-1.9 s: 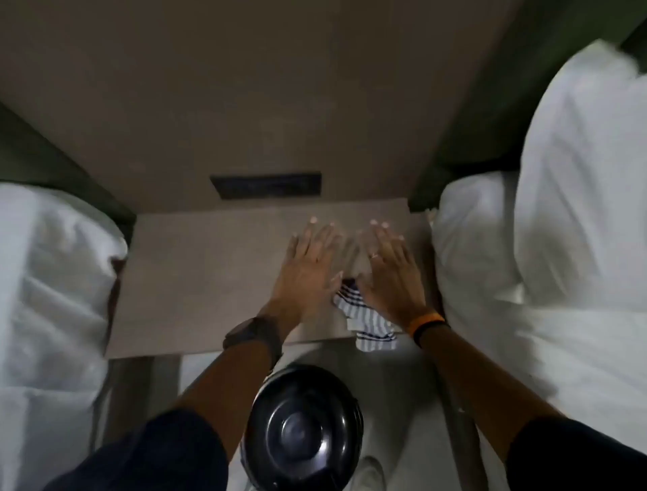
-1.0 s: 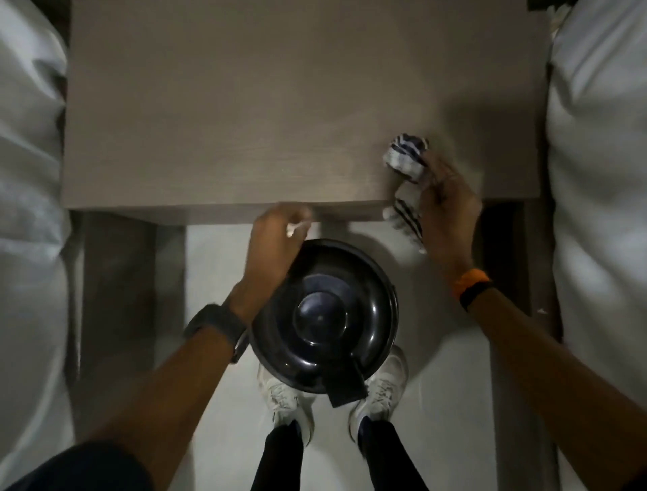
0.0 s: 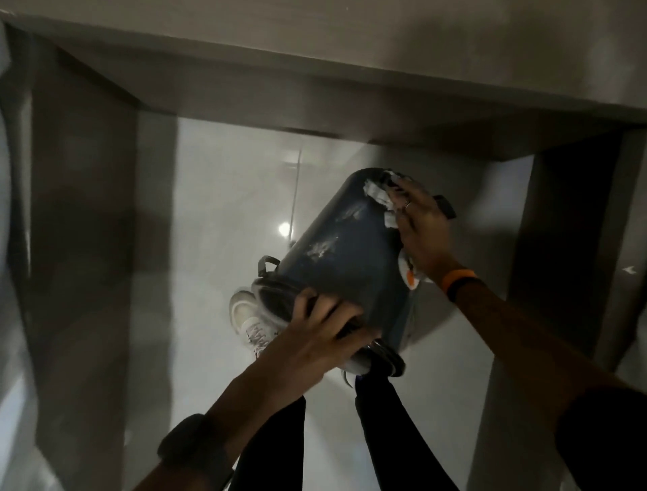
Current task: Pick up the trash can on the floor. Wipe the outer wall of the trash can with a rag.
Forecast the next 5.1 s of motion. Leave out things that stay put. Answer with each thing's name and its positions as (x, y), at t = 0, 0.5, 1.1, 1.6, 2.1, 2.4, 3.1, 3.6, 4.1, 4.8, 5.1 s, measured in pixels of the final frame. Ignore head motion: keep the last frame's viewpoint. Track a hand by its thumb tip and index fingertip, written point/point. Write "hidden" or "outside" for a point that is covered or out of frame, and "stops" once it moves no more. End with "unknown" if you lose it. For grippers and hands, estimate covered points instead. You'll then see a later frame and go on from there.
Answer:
striped checkered rag: (385, 200) (342, 221) (351, 216) (372, 195) (400, 213) (370, 226) (359, 197) (367, 193) (359, 213) (413, 163) (397, 209)
black pedal trash can with lid: (339, 273) (332, 262) (346, 268) (347, 261) (354, 244) (318, 239) (296, 243) (329, 217) (372, 220) (365, 226) (357, 238)
left hand: (316, 349)/(369, 330) (368, 325)/(398, 320) (359, 345)/(409, 334) (360, 355)/(376, 317) (309, 249)/(294, 254) (233, 244)/(233, 248) (212, 170)/(218, 186) (340, 175)/(318, 201) (320, 162)/(296, 211) (305, 153)/(283, 209) (287, 126)/(288, 184)
right hand: (390, 217)/(375, 193) (353, 226)/(327, 214) (350, 215)/(329, 207) (370, 193)/(355, 179) (397, 230)/(395, 210) (369, 258)/(350, 235) (356, 219)/(351, 198) (362, 209)/(351, 196) (355, 239)/(343, 212) (421, 168)/(420, 155) (416, 225)/(400, 208)

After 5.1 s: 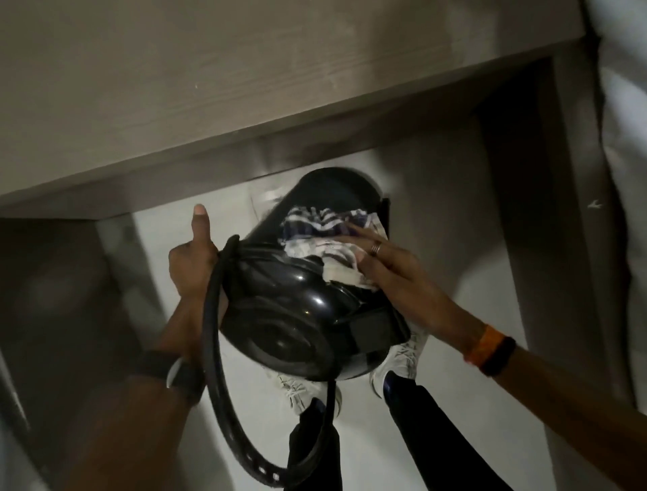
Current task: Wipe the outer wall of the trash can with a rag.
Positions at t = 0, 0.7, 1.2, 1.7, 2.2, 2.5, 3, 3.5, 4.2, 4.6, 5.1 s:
striped checkered rag: (329, 241) (358, 191) (332, 238) (361, 211) (341, 248) (362, 207) (348, 199) (338, 263) (365, 234) (374, 223) (385, 265)
black pedal trash can with lid: (308, 278) (312, 257) (313, 278) (308, 282) (291, 304) (294, 289) (292, 282) (308, 267) (300, 283) (304, 278) (297, 299)
left hand: (198, 204)/(219, 258) (346, 197)/(318, 195) (271, 190)/(257, 250) (335, 275)/(313, 235) (274, 239)/(262, 229) (250, 194)/(251, 195) (276, 203)/(284, 195) (297, 241)/(268, 283) (327, 144)/(306, 183) (341, 135)/(318, 166) (387, 262)/(353, 264)
right hand: (350, 252)/(328, 242) (371, 207)/(350, 204) (355, 256)/(333, 257) (355, 250)/(345, 232) (335, 288)/(317, 276) (358, 230)/(345, 220) (349, 218)/(339, 208) (329, 290)/(322, 262) (377, 260)/(352, 255) (375, 295)/(371, 307) (384, 293)/(370, 286)

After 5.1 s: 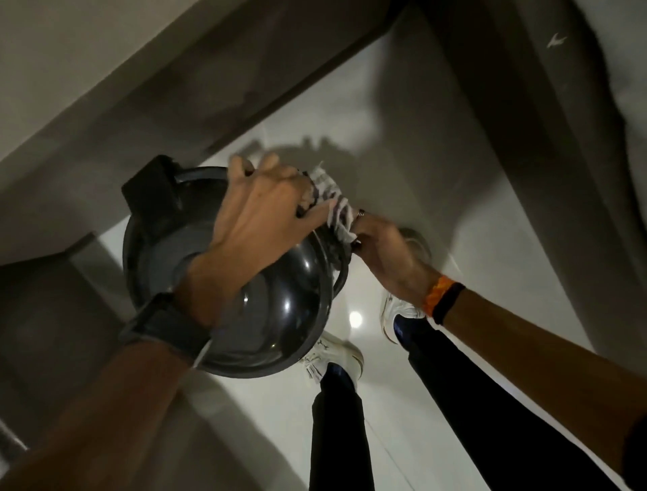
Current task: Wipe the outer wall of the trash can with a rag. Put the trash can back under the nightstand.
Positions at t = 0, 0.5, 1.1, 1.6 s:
striped checkered rag: (332, 202) (325, 185) (383, 162) outside
black pedal trash can with lid: (235, 268) (234, 265) (270, 252) (225, 261)
left hand: (326, 197)/(292, 212) (223, 138)/(213, 191) (342, 153)/(320, 136) outside
right hand: (341, 234)/(321, 231) (326, 225)/(315, 207) (382, 184)/(396, 137) outside

